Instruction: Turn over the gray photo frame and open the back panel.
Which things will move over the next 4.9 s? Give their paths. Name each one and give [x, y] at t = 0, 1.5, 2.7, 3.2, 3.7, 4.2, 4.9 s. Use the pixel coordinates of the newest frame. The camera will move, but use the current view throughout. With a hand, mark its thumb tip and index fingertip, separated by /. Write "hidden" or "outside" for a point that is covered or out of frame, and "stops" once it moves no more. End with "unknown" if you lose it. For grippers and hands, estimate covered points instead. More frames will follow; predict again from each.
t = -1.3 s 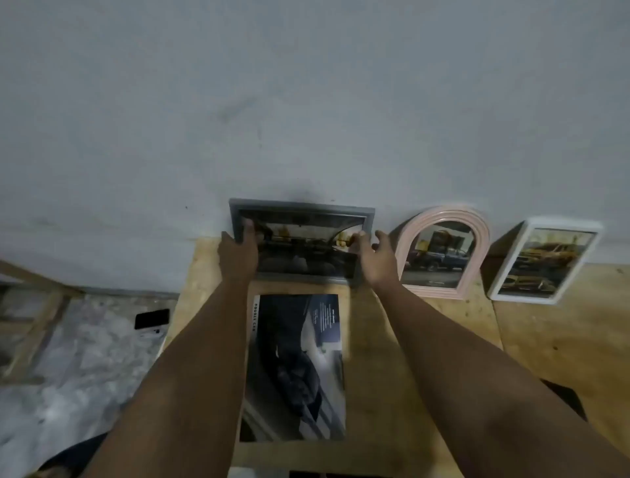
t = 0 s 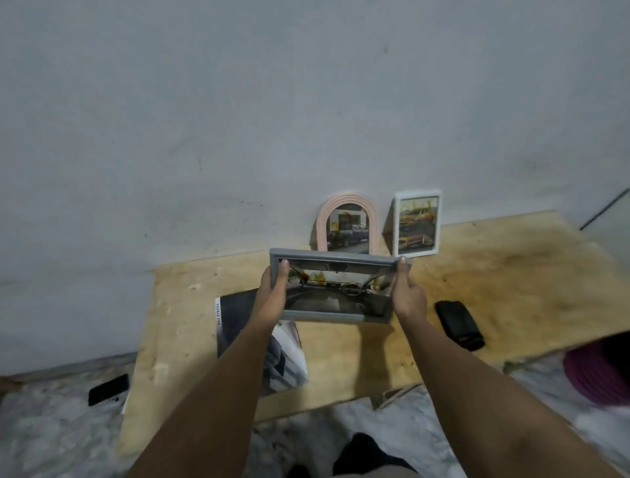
gray photo frame: [337, 287] [368, 313] stops
left hand: [285, 259]/[282, 264] [324, 318]/[333, 338] [339, 327]/[323, 343] [346, 327]/[322, 345] [346, 326]/[321, 350] [343, 342]/[318, 341] [339, 361]/[315, 340]
right hand: [407, 261]/[391, 292] [410, 311]/[411, 305] [417, 316]/[415, 320] [415, 317]/[414, 310] [418, 315]/[417, 318] [421, 315]/[416, 312] [423, 313]/[420, 317]

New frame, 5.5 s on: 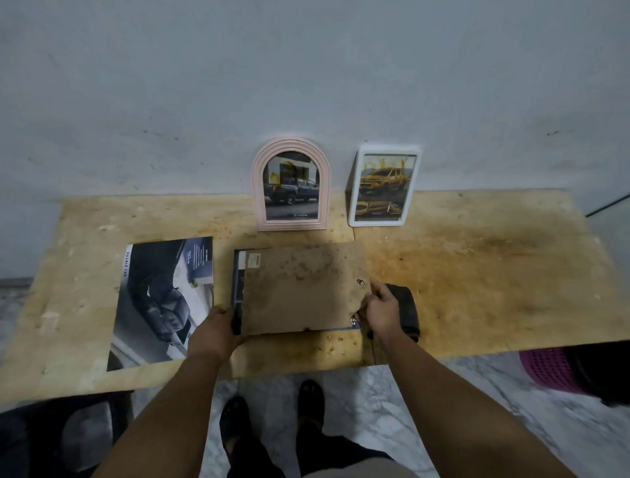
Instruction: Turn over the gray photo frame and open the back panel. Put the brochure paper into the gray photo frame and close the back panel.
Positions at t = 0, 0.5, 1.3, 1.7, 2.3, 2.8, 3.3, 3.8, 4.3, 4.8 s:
brown cardboard back panel: [305, 288] [309, 285] [313, 284] [363, 272] [439, 264] [429, 269] stops
dark purple car brochure with white border: [239, 288] [239, 288] [239, 288] [239, 288] [239, 288] [239, 288] [239, 288] [297, 290] stops
left hand: [245, 338]/[233, 323] [243, 337]/[233, 320] [236, 332]/[230, 322] [235, 324]/[231, 318] [257, 337]/[234, 313] [256, 328]/[238, 319] [253, 325]/[237, 318] [252, 326]/[235, 318] [253, 327]/[234, 318] [252, 333]/[232, 318]
right hand: [371, 297]/[366, 285] [372, 297]/[375, 278] [381, 290]/[382, 272] [429, 286]/[432, 266] [494, 283]/[508, 270] [387, 283]/[384, 266] [325, 310]/[344, 270] [325, 307]/[347, 271] [327, 309]/[345, 273] [343, 297]/[362, 266]

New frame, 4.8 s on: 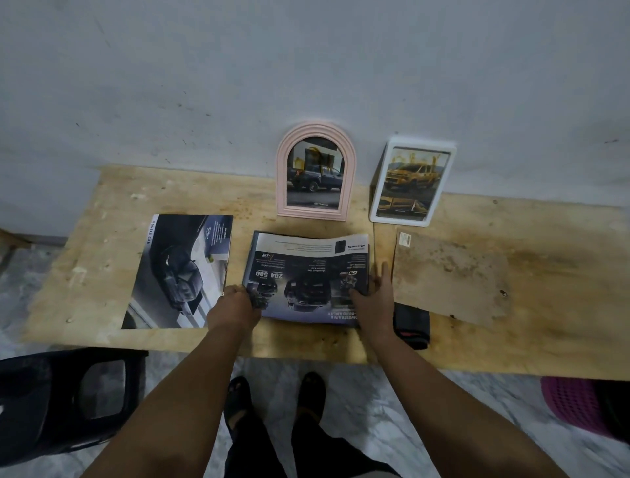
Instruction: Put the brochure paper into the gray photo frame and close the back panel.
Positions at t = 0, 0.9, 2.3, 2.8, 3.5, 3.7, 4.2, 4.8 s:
dark purple car brochure with white border: [308, 278] [222, 199] [108, 281] [122, 282] [101, 280] stops
Hilux Travo brochure with gray back: [182, 270] [182, 270] [182, 270] [178, 276] [170, 253] [183, 228] [278, 258] [306, 279]
left hand: [259, 313]/[241, 297] [187, 236]/[210, 255] [63, 310]/[54, 319] [113, 315]/[94, 285] [104, 262]/[101, 261] [102, 218]/[128, 248] [227, 258]/[224, 257] [263, 288]/[252, 278]
right hand: [353, 290]/[376, 261] [243, 169]/[223, 142] [142, 225]/[136, 210] [175, 248]/[200, 212] [173, 228]/[197, 226] [211, 203]/[218, 208] [339, 257]/[340, 265] [360, 294]/[371, 287]

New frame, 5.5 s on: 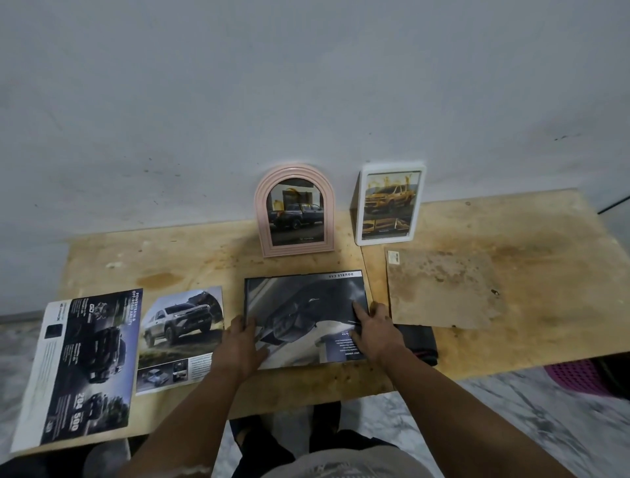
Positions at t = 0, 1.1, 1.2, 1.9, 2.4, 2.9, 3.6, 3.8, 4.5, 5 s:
brown cardboard back panel: [444, 288] [441, 289] [440, 289] [445, 286] [381, 292] [317, 309] [307, 318] stops
Hilux Travo brochure with gray back: [306, 318] [308, 318] [308, 319] [308, 318] [297, 320] [250, 309] hidden hidden hidden hidden
left hand: [269, 347]/[251, 316] [275, 342]/[254, 315] [276, 342]/[254, 316] [277, 344]/[258, 324] [271, 339]/[249, 326] [258, 343]/[250, 339] [258, 351]/[251, 343] [245, 339]/[245, 329] [279, 324]/[270, 288] [278, 322]/[270, 289]
right hand: [351, 330]/[356, 299] [460, 306]/[500, 316] [466, 308]/[503, 321] [508, 308]/[520, 301] [447, 305]/[455, 289] [373, 322]/[383, 307] [353, 332]/[370, 323] [345, 315]/[357, 304] [303, 314]/[315, 281] [301, 315]/[308, 280]

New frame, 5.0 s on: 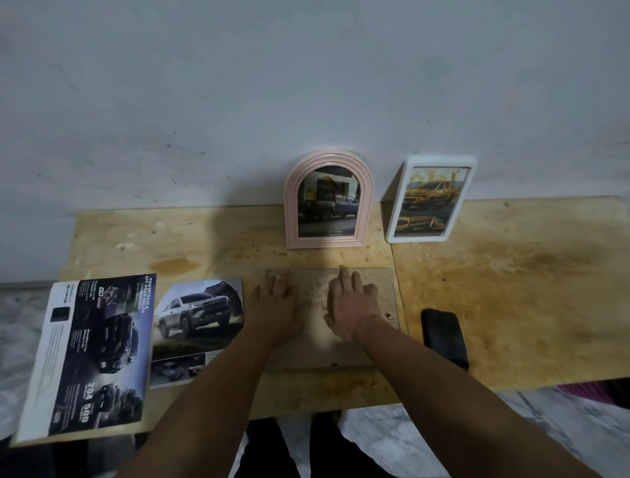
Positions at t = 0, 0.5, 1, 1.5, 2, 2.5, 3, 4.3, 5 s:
gray photo frame: [333, 317] [333, 317] [333, 317] [333, 317] [333, 317] [333, 317] [333, 317] [333, 318] [338, 304]
left hand: [302, 320]/[293, 283] [300, 313]/[294, 279] [302, 316]/[294, 277] [300, 332]/[288, 288] [304, 351]/[281, 305] [296, 360]/[277, 317] [286, 362]/[268, 328] [261, 334]/[265, 314] [258, 286]/[272, 300]
right hand: [327, 315]/[335, 277] [321, 314]/[325, 279] [323, 311]/[329, 283] [342, 323]/[360, 281] [344, 324]/[359, 280] [353, 349]/[363, 304] [358, 355]/[364, 307] [396, 324]/[393, 318] [411, 276]/[394, 284]

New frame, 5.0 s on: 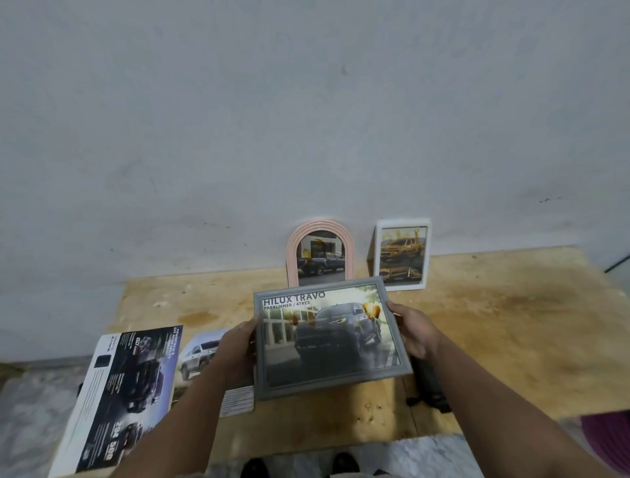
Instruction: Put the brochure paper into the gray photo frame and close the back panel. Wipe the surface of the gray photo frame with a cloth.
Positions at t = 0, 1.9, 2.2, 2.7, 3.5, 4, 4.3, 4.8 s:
gray photo frame: [330, 336] [332, 360] [326, 360] [316, 358] stops
Hilux Travo brochure with gray back: [330, 335] [332, 360] [326, 360] [316, 358] stops
folded black cloth: [431, 384] [368, 359] [336, 372] [291, 339] [296, 368] [289, 368] [291, 329] [288, 375]
left hand: [263, 317]/[274, 331] [280, 423]/[269, 407] [276, 417]/[262, 388] [289, 409]/[263, 366] stops
right hand: [385, 307]/[374, 316] [376, 375]/[367, 357] [335, 363]/[333, 370] [289, 350]/[297, 342] [291, 365]/[292, 363] [287, 375]/[290, 372] [290, 330]/[292, 331] [289, 384]/[286, 382]

